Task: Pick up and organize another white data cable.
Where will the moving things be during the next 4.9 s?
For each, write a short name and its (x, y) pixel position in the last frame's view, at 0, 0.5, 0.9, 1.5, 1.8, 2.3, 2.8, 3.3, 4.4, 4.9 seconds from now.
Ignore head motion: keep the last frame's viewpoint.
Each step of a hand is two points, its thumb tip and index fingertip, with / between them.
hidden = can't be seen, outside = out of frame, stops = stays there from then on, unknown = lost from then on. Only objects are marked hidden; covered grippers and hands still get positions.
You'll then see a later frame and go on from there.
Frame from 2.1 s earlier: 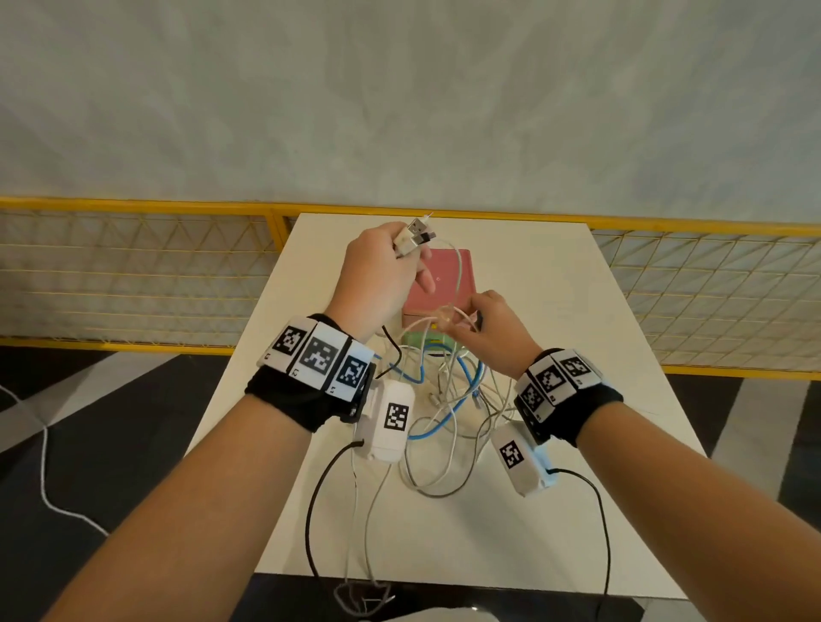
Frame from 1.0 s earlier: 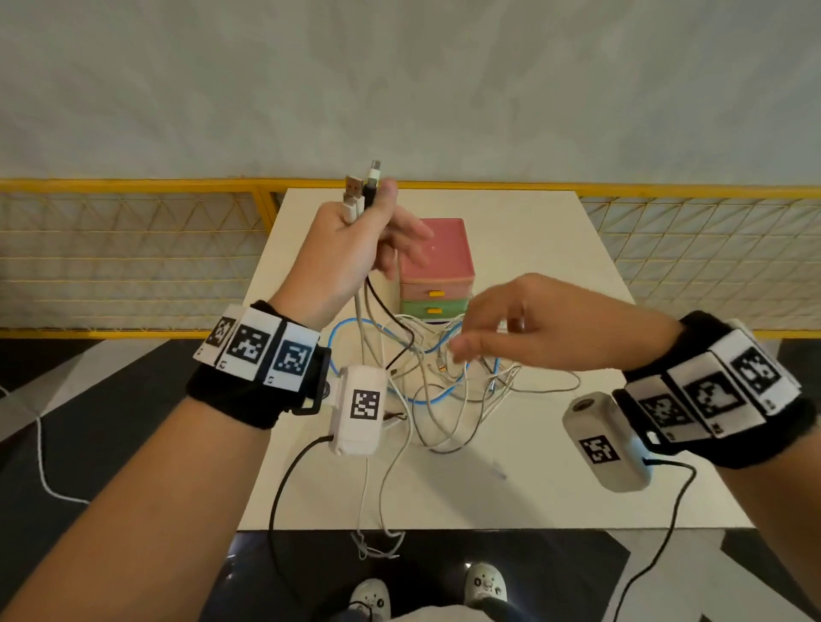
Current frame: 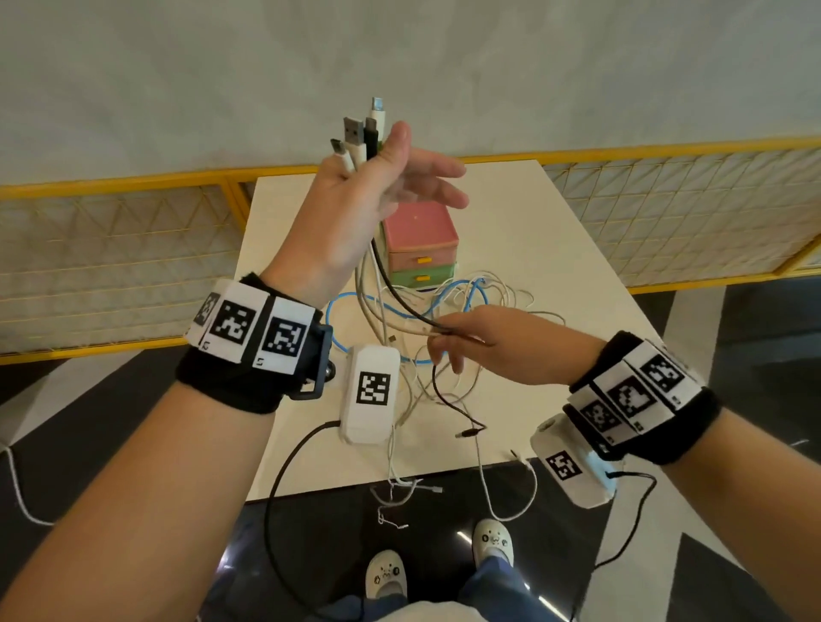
bundle of white and black cables: (372, 280) (390, 301) (457, 351) (496, 355) (510, 340) (447, 275) (412, 285) (356, 327) (366, 329) (383, 296)
light gray data cable: (477, 442) (492, 429) hidden hidden hidden hidden hidden hidden hidden hidden
white data cable: hidden hidden hidden hidden hidden hidden hidden (452, 320) (414, 239) (442, 216)
left hand: (398, 126)/(460, 175) (422, 161)/(473, 207) (488, 223)/(509, 255) (459, 172)/(461, 226) (512, 175)/(501, 179) (432, 132)/(439, 184) (408, 156)/(401, 211) (357, 209)/(346, 245) (388, 235)/(398, 256) (388, 183)/(406, 213)
right hand: (434, 334)/(435, 357) (433, 389)/(419, 346) (436, 295)/(427, 312) (453, 271)/(455, 297) (472, 244)/(480, 272) (452, 301)/(457, 324) (415, 305)/(402, 319) (413, 407)/(375, 400) (425, 243)/(426, 259) (448, 227)/(447, 243)

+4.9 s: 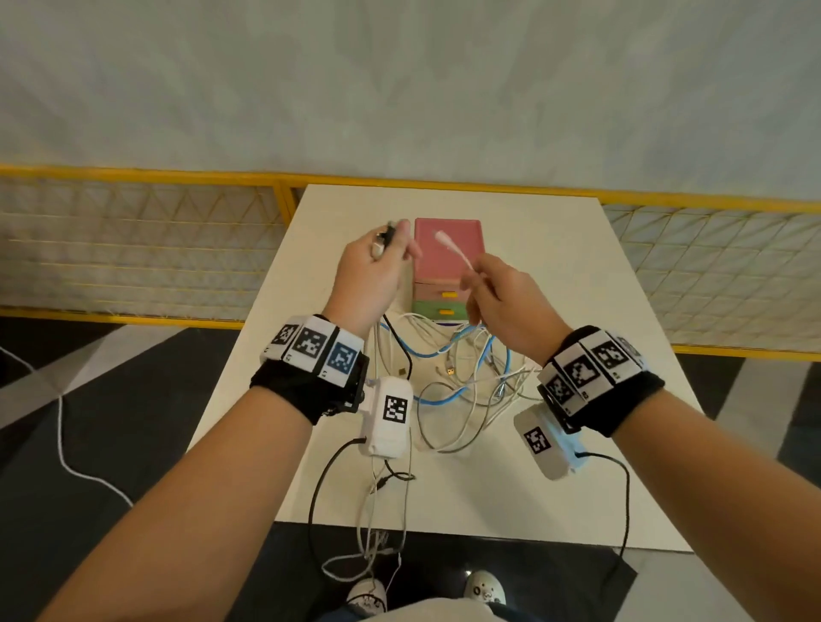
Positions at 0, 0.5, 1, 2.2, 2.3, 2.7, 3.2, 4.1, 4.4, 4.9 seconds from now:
bundle of white and black cables: (382, 340) (418, 331) (403, 312) (408, 183) (438, 209) (376, 141) (426, 171) (382, 178) (375, 326) (459, 410)
white data cable: (464, 260) (457, 277) (446, 302) (452, 203) (463, 219) (457, 194) (478, 185) (464, 149) (484, 438) hidden
blue cable: (455, 340) (455, 340) (455, 340) (472, 261) (461, 262) (484, 338) stops
left hand: (406, 221)/(421, 256) (449, 204)/(457, 247) (451, 177)/(452, 197) (423, 174)/(387, 114) (460, 201)/(457, 191) (404, 116)/(403, 147) (453, 156)/(442, 121) (412, 156)/(354, 94) (421, 136)/(434, 213) (538, 229)/(486, 323)
right hand: (467, 274)/(464, 291) (456, 294)/(455, 320) (474, 300)/(480, 321) (470, 210)/(469, 237) (460, 220)/(465, 241) (489, 269)/(486, 281) (487, 181)/(468, 160) (496, 174)/(478, 175) (483, 373)/(511, 388) (458, 339)/(441, 342)

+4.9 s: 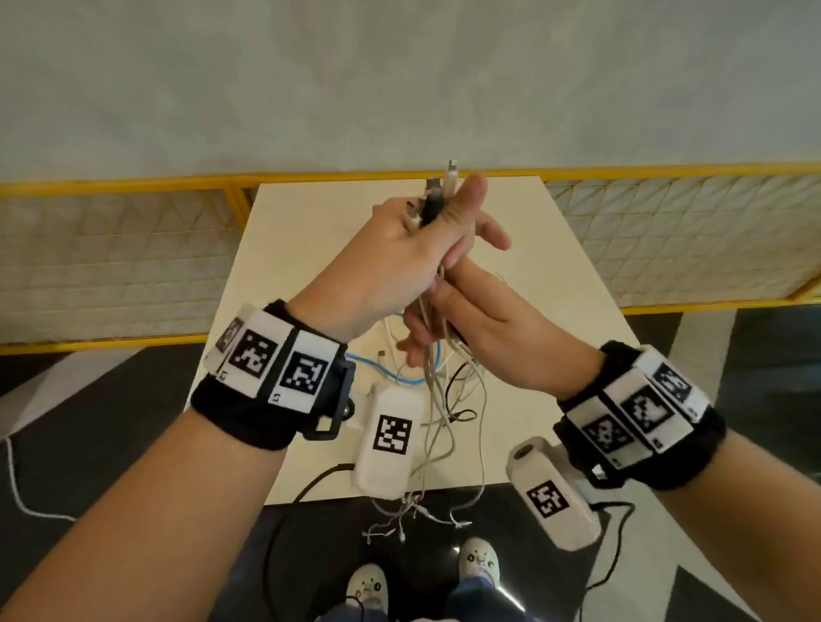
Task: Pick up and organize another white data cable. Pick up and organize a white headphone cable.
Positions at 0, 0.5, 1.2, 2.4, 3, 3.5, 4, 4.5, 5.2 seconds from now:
bundle of white and black cables: (432, 346) (457, 373) (454, 393) (388, 321) (337, 336) (334, 342) (319, 369) (382, 335) (334, 300)
white data cable: hidden hidden hidden hidden (459, 353) (416, 345) (374, 337) (398, 265) (420, 262)
left hand: (479, 178)/(446, 265) (447, 205)/(464, 224) (438, 201)/(443, 189) (391, 198)/(398, 258) (306, 185)/(321, 221) (329, 242)/(330, 276) (310, 259)/(342, 285) (376, 222)/(399, 250) (341, 146)/(340, 210)
right hand: (425, 286)/(410, 296) (443, 289)/(432, 313) (425, 307)/(430, 340) (384, 320)/(387, 352) (385, 438)/(367, 420) (381, 383)/(391, 386) (384, 335)/(378, 340) (401, 300)/(401, 326) (449, 260)/(454, 281)

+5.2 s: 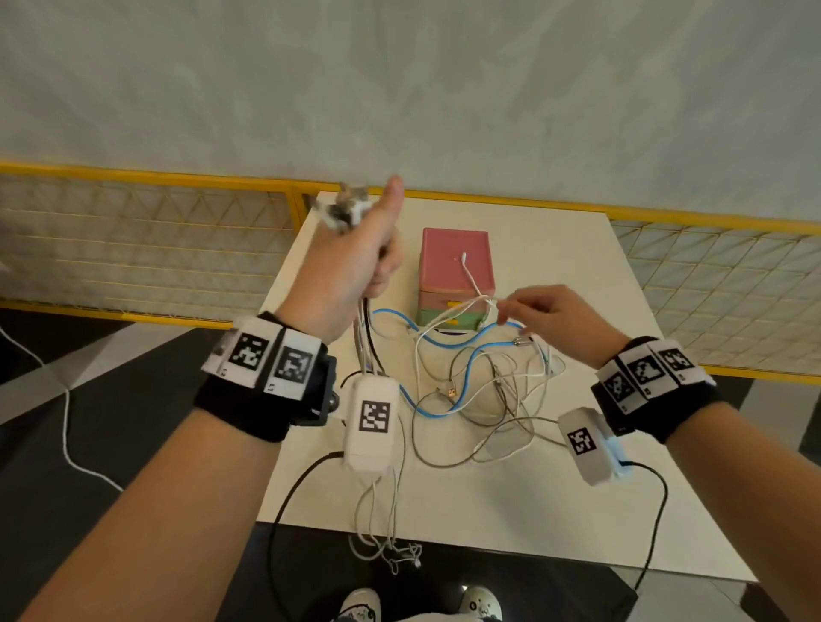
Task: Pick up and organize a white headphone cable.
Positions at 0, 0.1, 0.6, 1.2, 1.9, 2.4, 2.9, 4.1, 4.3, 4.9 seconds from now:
bundle of white and black cables: (364, 340) (373, 358) (358, 332) (369, 332) (363, 331) (378, 372) (330, 401) (412, 492) (465, 517) (455, 441)
white data cable: (462, 308) (471, 281) (448, 237) (481, 228) (483, 210) (513, 284) (401, 492) outside outside hidden
left hand: (396, 180)/(384, 247) (442, 208)/(467, 237) (362, 177)/(372, 223) (391, 204)/(419, 199) (384, 192)/(402, 188) (454, 271)/(446, 296) (412, 250)/(420, 339) (487, 276)/(515, 374) (543, 351)/(570, 422) (439, 257)/(442, 355)
right hand: (495, 304)/(497, 326) (485, 282)/(487, 306) (516, 287)/(513, 314) (537, 269)/(537, 299) (559, 266)/(558, 288) (508, 273)/(490, 253) (439, 370)/(426, 331) (460, 523)/(433, 478) (472, 493)/(459, 424) (462, 469)/(462, 482)

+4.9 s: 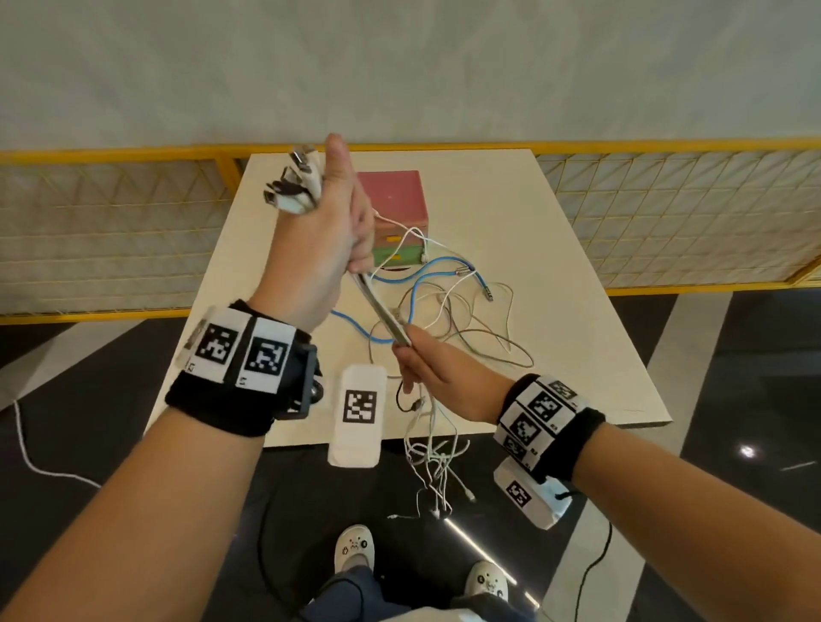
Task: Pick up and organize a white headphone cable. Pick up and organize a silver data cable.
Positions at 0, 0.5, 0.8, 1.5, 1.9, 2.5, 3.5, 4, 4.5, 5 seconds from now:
bundle of white and black cables: (382, 312) (295, 331) (305, 340) (340, 327) (373, 308) (287, 240) (382, 152) (347, 136) (333, 114) (392, 149)
silver braided data cable: (481, 340) (481, 340) (386, 244) (345, 153) (365, 192) (338, 162) (406, 126) (394, 127) (390, 91) (401, 104)
left hand: (337, 140)/(350, 222) (322, 215)/(325, 250) (332, 243)/(337, 273) (378, 225)/(388, 250) (406, 203)/(418, 217) (291, 78)/(311, 121) (386, 148)/(385, 102) (357, 130)/(366, 115) (335, 112)/(355, 121) (377, 176)/(403, 169)
right hand: (398, 346)/(401, 360) (416, 359)/(402, 357) (400, 331)/(386, 306) (402, 246)/(396, 238) (415, 228)/(390, 228) (436, 227)/(430, 243) (435, 176)/(431, 194) (453, 179)/(455, 201) (458, 179)/(456, 201) (443, 188)/(436, 204)

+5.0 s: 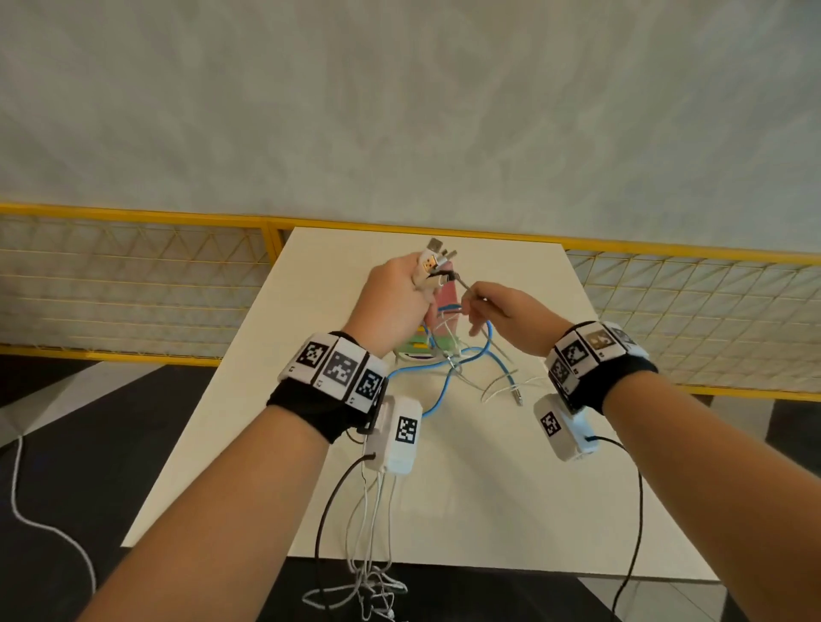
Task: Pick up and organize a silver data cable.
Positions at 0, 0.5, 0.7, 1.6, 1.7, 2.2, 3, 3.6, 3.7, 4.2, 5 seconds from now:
bundle of white and black cables: (434, 265) (388, 235) (384, 228) (343, 381) (346, 391) (431, 490) (484, 519) (452, 395) (443, 395) (432, 415) (462, 496)
silver braided data cable: (463, 283) (448, 270) (447, 260) (434, 376) (455, 446) (459, 569) hidden hidden hidden hidden hidden
left hand: (416, 288)/(442, 285) (388, 234)/(411, 236) (384, 229)/(404, 233) (381, 235)/(403, 278) (382, 243)/(409, 307) (517, 347)/(555, 397) (494, 298)/(499, 373) (433, 196)/(422, 283) (424, 181)/(413, 270) (426, 215)/(422, 301) (474, 308)/(504, 322)
right hand: (479, 299)/(470, 313) (473, 307)/(469, 319) (480, 298)/(473, 307) (466, 382)/(475, 381) (474, 452)/(492, 458) (442, 430)/(428, 429) (454, 396)/(453, 438) (460, 433)/(458, 452) (454, 448)/(455, 462) (428, 472)/(427, 417) (441, 396)/(440, 426)

